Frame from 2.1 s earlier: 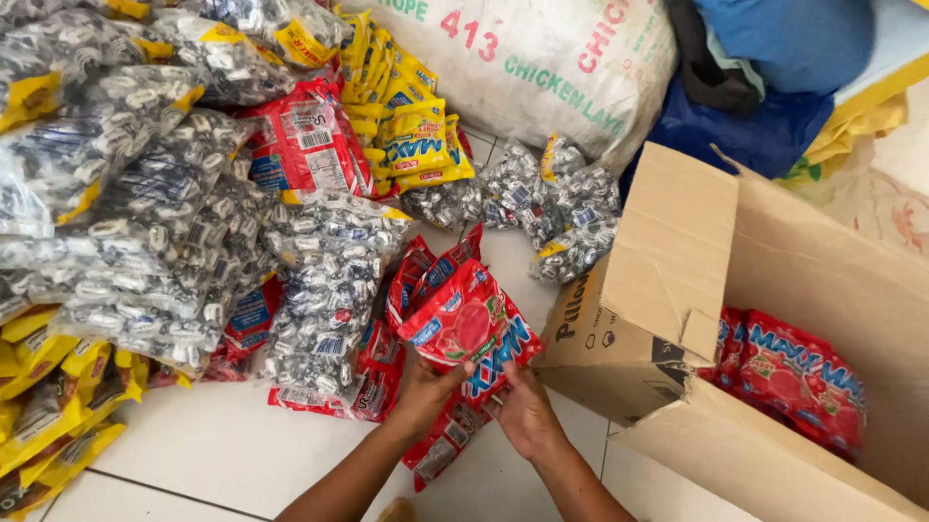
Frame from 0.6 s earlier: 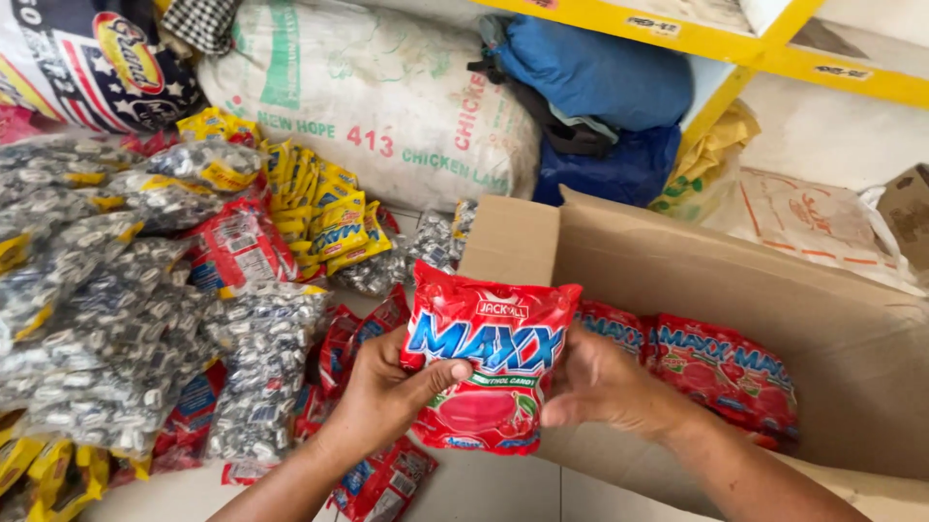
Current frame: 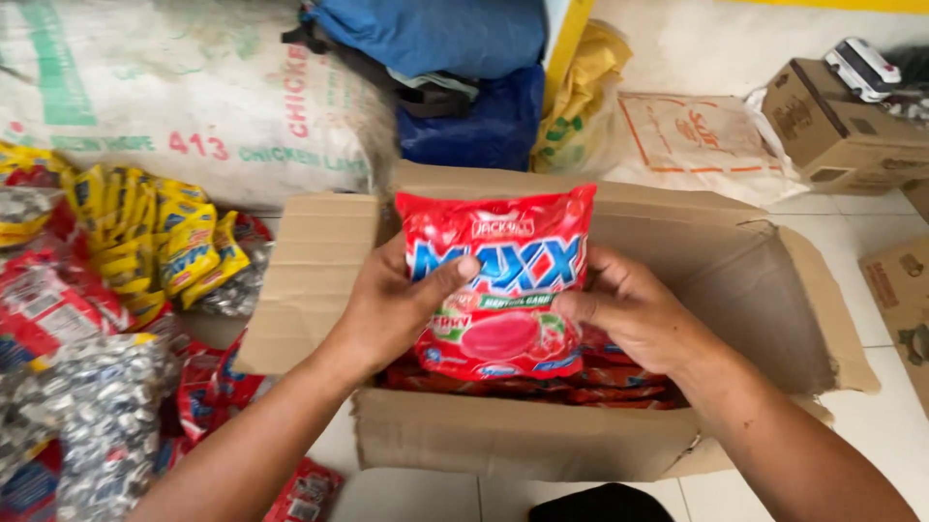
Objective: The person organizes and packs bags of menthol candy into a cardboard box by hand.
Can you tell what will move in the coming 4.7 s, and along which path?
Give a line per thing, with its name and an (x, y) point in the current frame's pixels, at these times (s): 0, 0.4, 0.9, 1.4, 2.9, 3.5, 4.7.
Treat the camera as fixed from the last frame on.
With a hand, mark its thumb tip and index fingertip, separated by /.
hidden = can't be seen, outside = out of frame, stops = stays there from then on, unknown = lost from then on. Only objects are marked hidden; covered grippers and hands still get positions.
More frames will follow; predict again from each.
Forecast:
red Maxx candy bag: (496, 284) (539, 286) (507, 316) (526, 313) (522, 305) stops
red Maxx candy bag: (303, 493) (303, 493) (303, 493) (303, 493) (298, 485) (302, 459) (264, 418)
left hand: (470, 266)/(474, 243) (529, 295)/(516, 267) (496, 320)/(469, 296) (501, 289)/(503, 271) outside/(294, 478) (304, 493)/(289, 450) (261, 448)/(241, 419)
right hand: (566, 307)/(549, 270) (573, 288)/(559, 274) (525, 316)/(527, 305) (547, 323)/(543, 290) (345, 479)/(358, 455) (312, 440)/(309, 450) (307, 439)/(305, 430)

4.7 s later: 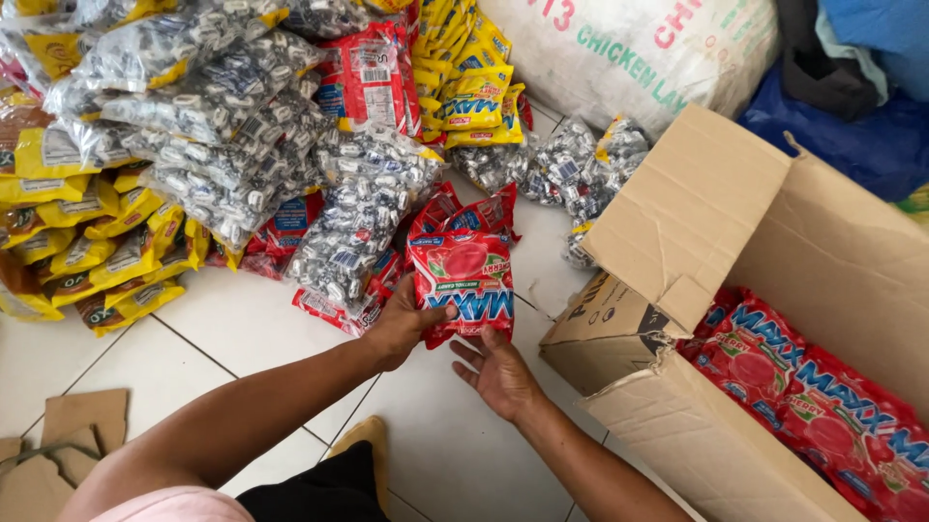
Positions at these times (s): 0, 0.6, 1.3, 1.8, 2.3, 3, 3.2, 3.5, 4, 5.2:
red Maxx candy bag: (463, 287) (462, 321) (466, 235) (670, 184) (924, 266) (679, 287) (669, 289) (649, 287) (662, 278) (716, 295)
left hand: (454, 310)/(442, 275) (437, 338)/(476, 272) (418, 243)/(420, 207) (632, 142)/(620, 98) (888, 297)/(900, 193) (657, 298)/(674, 254) (655, 297)/(658, 260) (627, 270)/(621, 245) (655, 291)/(655, 273) (467, 253)/(469, 213)
right hand: (489, 329)/(475, 318) (465, 334)/(469, 322) (485, 326)/(535, 241) (732, 287)/(735, 246) (921, 342)/(893, 301) (663, 330)/(675, 328) (652, 329)/(662, 330) (669, 328)/(669, 313) (669, 356)/(669, 318) (561, 468)/(542, 458)

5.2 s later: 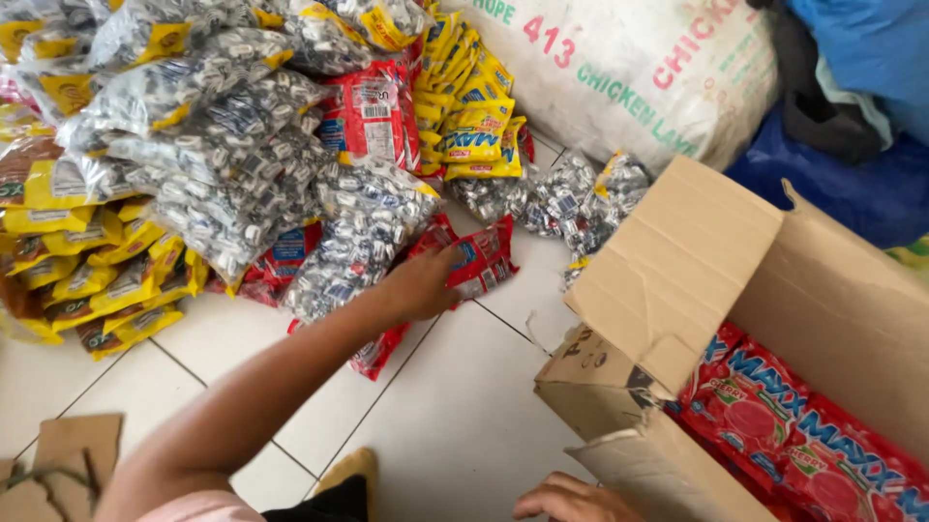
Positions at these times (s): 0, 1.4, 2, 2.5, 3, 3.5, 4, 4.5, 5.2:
red Maxx candy bag: (480, 261) (498, 367) (487, 351) (473, 357) (473, 327) (468, 354) (455, 368) (444, 353) (430, 321)
left hand: (458, 295)/(461, 255) (473, 381)/(469, 368) (469, 361)/(475, 332) (459, 363)/(468, 339) (463, 333)/(433, 281) (456, 366)/(458, 352) (463, 327)/(461, 329) (452, 305)/(448, 312) (398, 336)/(412, 309)
right hand: outside/(524, 512) (507, 368)/(497, 361) (504, 366)/(510, 354) (469, 378)/(484, 348) (480, 358)/(496, 335) (502, 344)/(504, 338) (504, 341)/(498, 340) (487, 340)/(485, 326) (432, 367)/(453, 323)

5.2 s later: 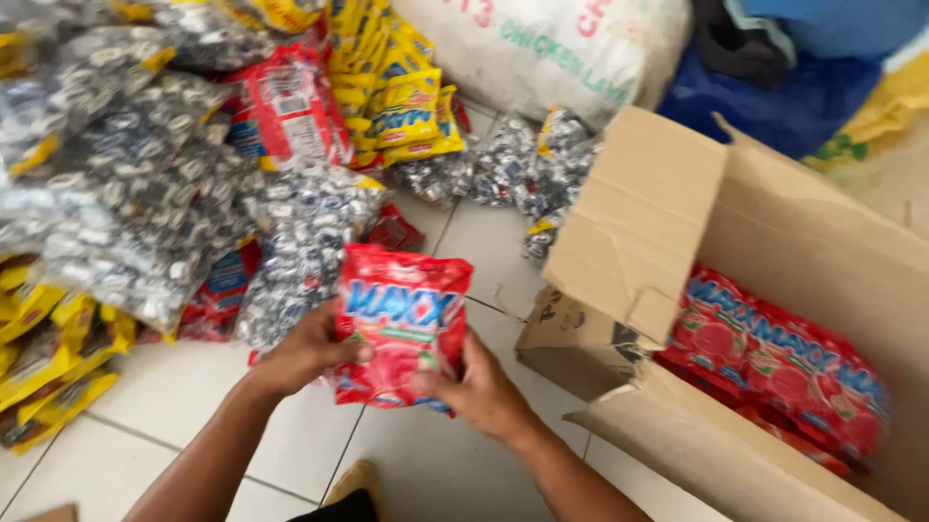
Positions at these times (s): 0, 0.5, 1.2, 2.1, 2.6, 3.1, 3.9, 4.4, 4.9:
red Maxx candy bag: (401, 328) (562, 233) (738, 271) (617, 265) (708, 255) (739, 301) hidden hidden hidden
clear bag of silver candies: (287, 294) (287, 294) (287, 294) (287, 294) (287, 294) (287, 294) (276, 336) (407, 226) (479, 140)
left hand: (368, 350)/(376, 318) (475, 318)/(474, 231) (700, 283)/(715, 232) (601, 342)/(596, 324) (714, 316)/(709, 309) (590, 246)/(623, 220) (325, 296)/(290, 220) (428, 255)/(421, 190) (336, 220)/(321, 199)
right hand: (414, 378)/(425, 324) (619, 353)/(618, 247) (724, 320)/(708, 321) (622, 300)/(619, 301) (686, 332)/(684, 294) (679, 473)/(656, 431) (348, 371)/(364, 335) (429, 265)/(438, 247) (436, 178)/(473, 158)

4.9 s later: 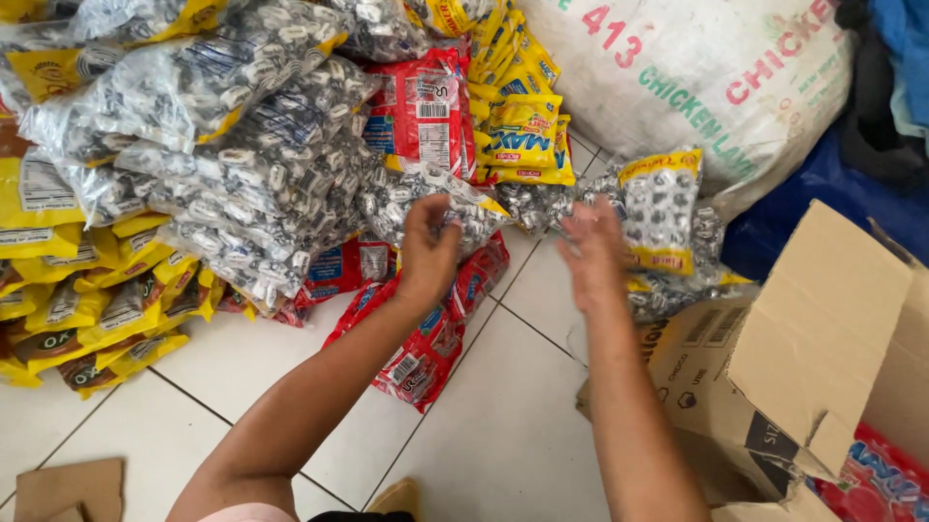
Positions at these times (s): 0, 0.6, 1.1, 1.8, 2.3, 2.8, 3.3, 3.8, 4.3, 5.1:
red Maxx candy bag: (479, 276) (479, 276) (479, 276) (508, 277) (537, 333) (542, 345) (541, 370) (535, 382) (520, 396) (543, 390)
clear bag of silver candies: (431, 212) (421, 230) (677, 223) (679, 252) stops
left hand: (462, 227)/(451, 202) (413, 226)/(403, 229) (657, 237)/(649, 185) (486, 307)/(485, 271) (514, 334)/(515, 309) (510, 366)/(511, 328) (510, 376)/(528, 336) (525, 359)/(519, 344) (535, 357)/(522, 351) (523, 336)/(518, 310)
right hand: (583, 214)/(604, 197) (460, 273)/(468, 269) (694, 266)/(705, 275) (575, 322)/(588, 313) (544, 345)/(545, 333) (556, 362)/(547, 340) (522, 386)/(587, 332) (541, 381)/(551, 352) (552, 372)/(551, 354) (582, 376)/(578, 375)

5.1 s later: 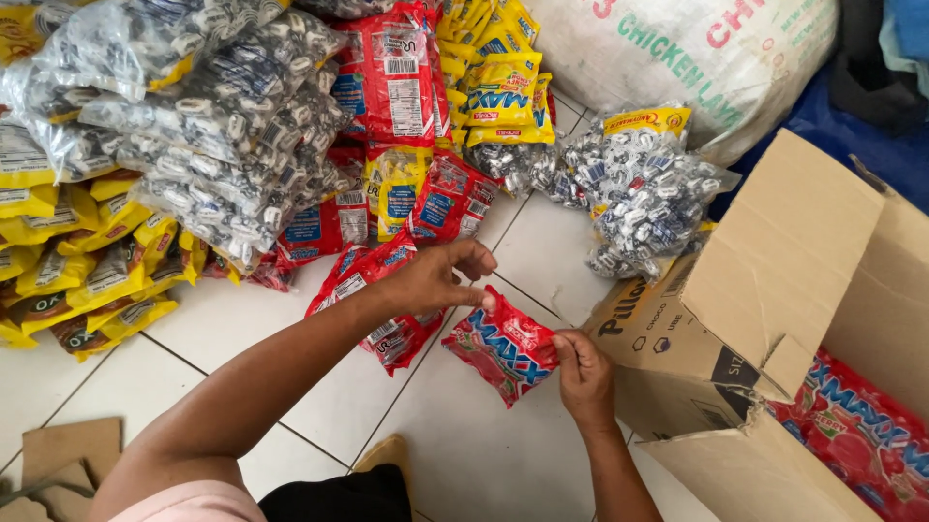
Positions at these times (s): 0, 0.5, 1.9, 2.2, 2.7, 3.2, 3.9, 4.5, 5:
red Maxx candy bag: (504, 345) (487, 317) outside outside (895, 377) (807, 368) (817, 368) (797, 369) (924, 423)
left hand: (491, 298)/(487, 274) (480, 281)/(466, 300) (671, 325)/(703, 198) (909, 392)/outside (788, 353)/(805, 326) (728, 349)/(740, 328) (715, 376)/(744, 343) (719, 387)/(714, 384) (922, 364)/outside
right hand: (556, 338)/(553, 337) (565, 329)/(552, 331) (837, 394)/(873, 273) outside (816, 389)/(804, 368) (755, 382)/(756, 362) (759, 390)/(781, 369) (756, 394)/(774, 371) (846, 398)/(834, 371)

